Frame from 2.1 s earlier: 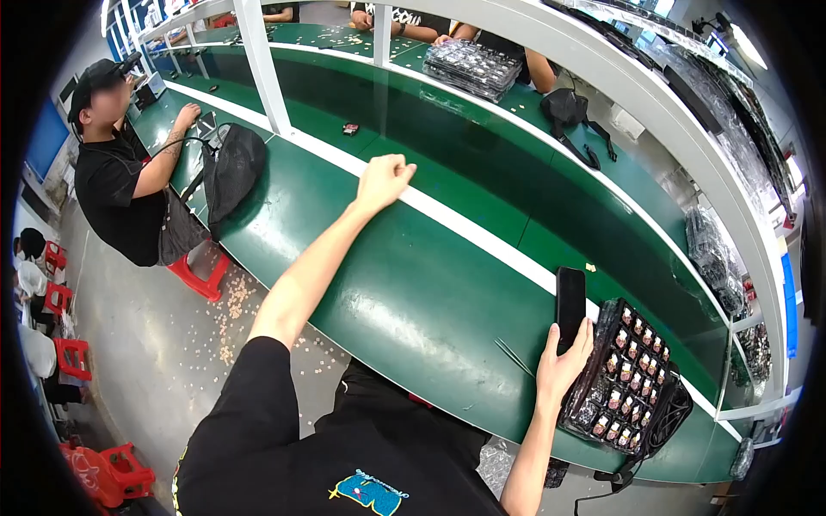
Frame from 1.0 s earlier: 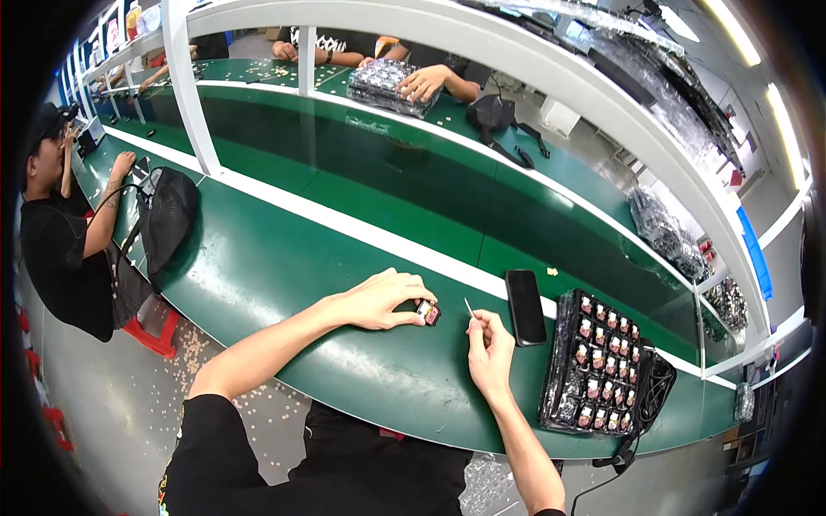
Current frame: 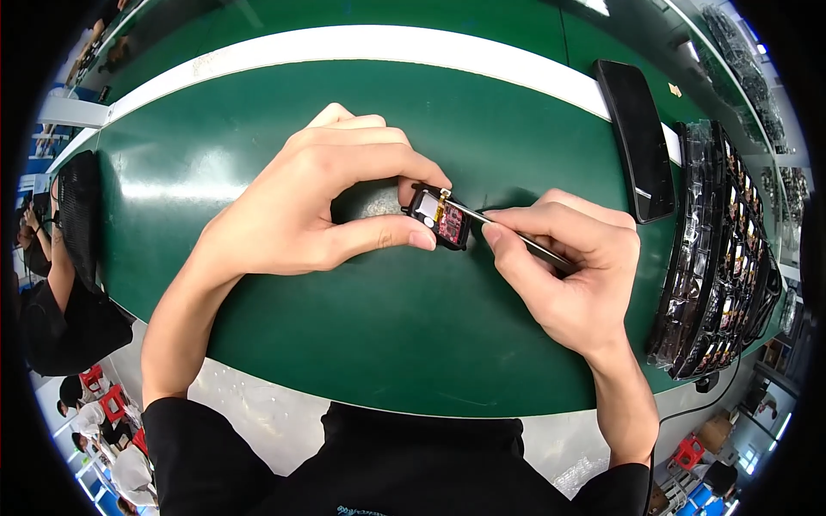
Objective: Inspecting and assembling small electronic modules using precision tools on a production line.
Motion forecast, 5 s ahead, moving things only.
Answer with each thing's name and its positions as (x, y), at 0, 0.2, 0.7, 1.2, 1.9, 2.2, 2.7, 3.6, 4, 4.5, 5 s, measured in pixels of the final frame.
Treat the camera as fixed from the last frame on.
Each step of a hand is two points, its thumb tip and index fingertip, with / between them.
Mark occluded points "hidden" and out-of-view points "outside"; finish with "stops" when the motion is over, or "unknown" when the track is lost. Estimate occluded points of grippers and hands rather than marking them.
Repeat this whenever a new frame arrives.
left hand: (414, 252)/(435, 188) (411, 250)/(433, 186) (411, 240)/(433, 177) (413, 240)/(436, 184) (392, 245)/(425, 183) (393, 243)/(422, 184) (390, 239)/(424, 183) (396, 246)/(431, 196) (395, 244)/(430, 195) (397, 240)/(428, 194) (399, 238)/(432, 193)

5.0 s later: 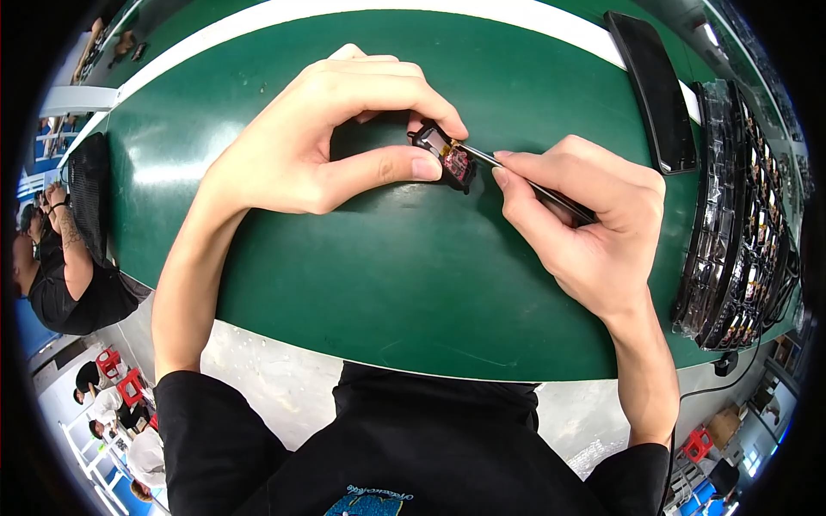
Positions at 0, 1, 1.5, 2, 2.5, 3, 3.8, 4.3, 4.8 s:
metal tweezers: (521, 178) (549, 112) (521, 165) (526, 179) (641, 302) (747, 266) (526, 140) (532, 181) (518, 189)
small black module with red circuit board: (444, 155) (460, 153) (477, 157) (497, 182) (621, 285) (733, 260) (742, 275) (742, 275) hidden
small black module with red circuit board: hidden (125, 47) (125, 47) (125, 47) (169, 27) outside (450, 160) (447, 154) (444, 162)
left hand: (411, 180)/(445, 134) (447, 193)/(469, 127) (434, 191)/(489, 103) outside (180, 29)/(173, 16) outside (423, 188)/(462, 89) (421, 207)/(445, 134) (424, 217)/(449, 136)
right hand: (513, 180)/(512, 169) (542, 125)/(537, 111) (472, 200)/(494, 136) (487, 208)/(513, 161) (601, 308)/(657, 272) (727, 261)/(747, 267) (532, 150)/(520, 137) (527, 185)/(521, 165) (513, 188)/(507, 174)

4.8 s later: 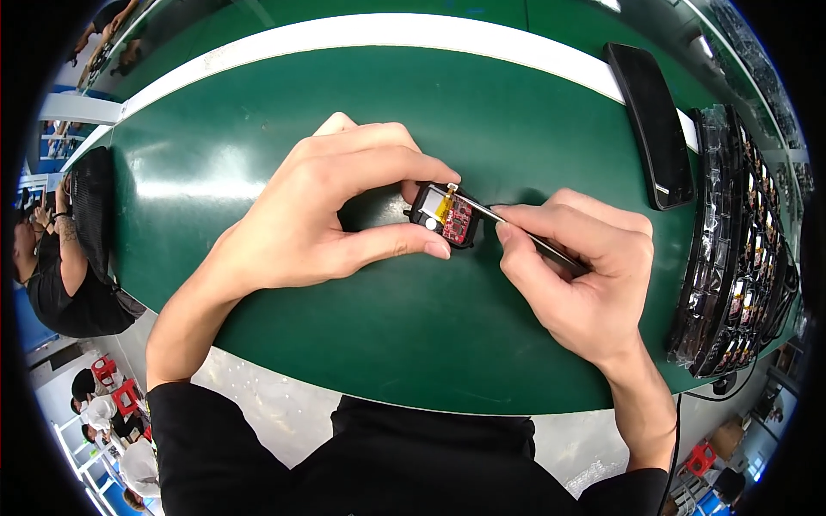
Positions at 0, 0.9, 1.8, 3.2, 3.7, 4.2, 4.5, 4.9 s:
metal tweezers: (516, 233) (506, 220) (516, 237) (515, 239) (523, 243) (522, 240) (519, 241) (504, 232)
small black module with red circuit board: (444, 214) (442, 212) (434, 229) (430, 227) (434, 225) stops
left hand: (424, 260)/(450, 181) (425, 256)/(445, 179) (411, 265)/(439, 192) stops

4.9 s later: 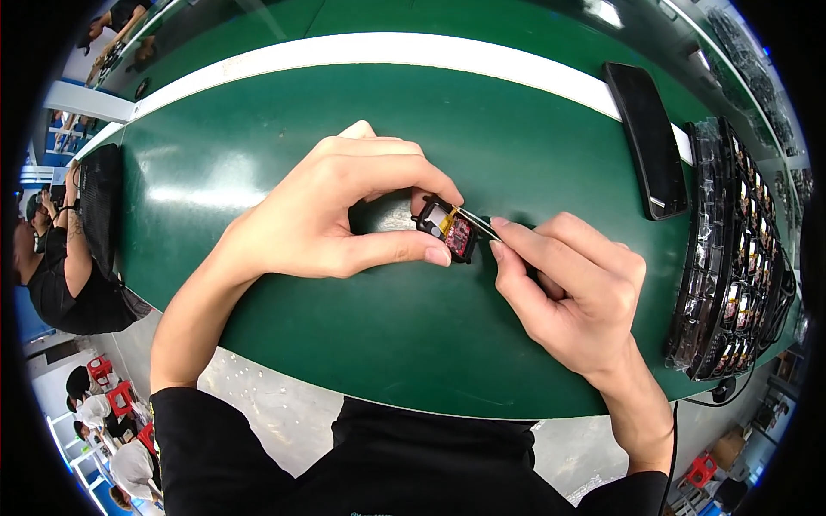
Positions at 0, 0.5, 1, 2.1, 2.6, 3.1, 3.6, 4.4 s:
metal tweezers: (506, 241) (517, 251) (516, 255) (511, 259) (522, 254) (483, 242) (549, 397) (522, 362)
small black module with red circuit board: (447, 228) (441, 231) (438, 236) (437, 235) (442, 236) (442, 231) (457, 222) (716, 357)
left hand: (430, 265)/(449, 203) (415, 273)/(440, 205) (413, 271)/(445, 209) (412, 271)/(436, 213) (422, 273)/(447, 210) (417, 264)/(446, 201) (425, 247)/(448, 188) (593, 403)/(598, 400)
right hand: (506, 249)/(504, 228) (508, 249)/(504, 231) (510, 252)/(503, 237) (505, 261)/(500, 244) (508, 252)/(505, 234) (490, 263)/(483, 240) (550, 413)/(541, 391) (523, 356)/(514, 362)

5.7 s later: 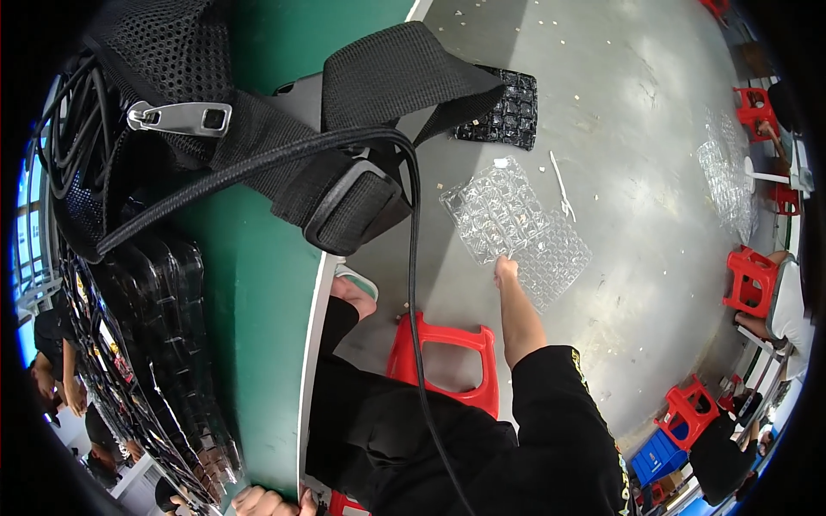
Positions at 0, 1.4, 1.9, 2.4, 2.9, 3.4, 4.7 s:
metal tweezers: hidden hidden hidden hidden hidden (604, 224) (198, 452)
clear plastic tray lid: (496, 210) (526, 205) (527, 201) (529, 196) (530, 191) hidden (103, 326)
left hand: (312, 485)/outside (321, 487)/(308, 506) (329, 493)/(326, 495) (315, 510)/(320, 494) (337, 496)/(322, 483) (339, 480)/(328, 468) (233, 451)/(155, 423)
right hand: (498, 255)/(498, 262) (472, 226)/(474, 230) (411, 202)/(420, 201) (442, 234)/(451, 227) (496, 243)/(507, 229) (607, 217)/(594, 221) (193, 450)/(159, 435)

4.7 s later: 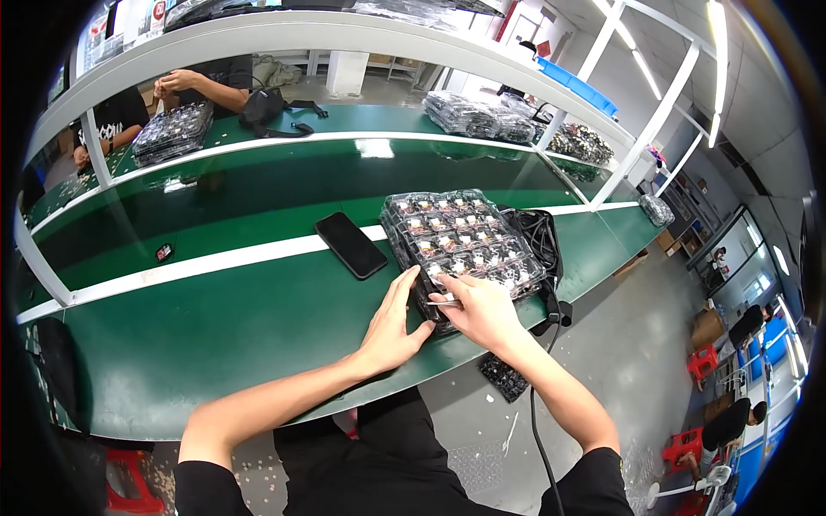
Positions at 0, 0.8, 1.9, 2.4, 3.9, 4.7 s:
metal tweezers: (445, 303) (528, 262) (327, 346) (300, 291) (302, 313) (300, 315)
small black module with red circuit board: (164, 253) (164, 253) (263, 293) (269, 304) (262, 305) (262, 313)
left hand: (431, 326)/(418, 268) (409, 328)/(400, 261) (259, 311)/(263, 294) (278, 340)/(271, 297) (269, 339)/(266, 304) (262, 345)/(265, 313)
right hand: (438, 300)/(440, 276) (515, 262)/(523, 262) (325, 352)/(311, 351) (298, 296)/(290, 290) (299, 318)/(293, 307) (297, 318)/(291, 311)

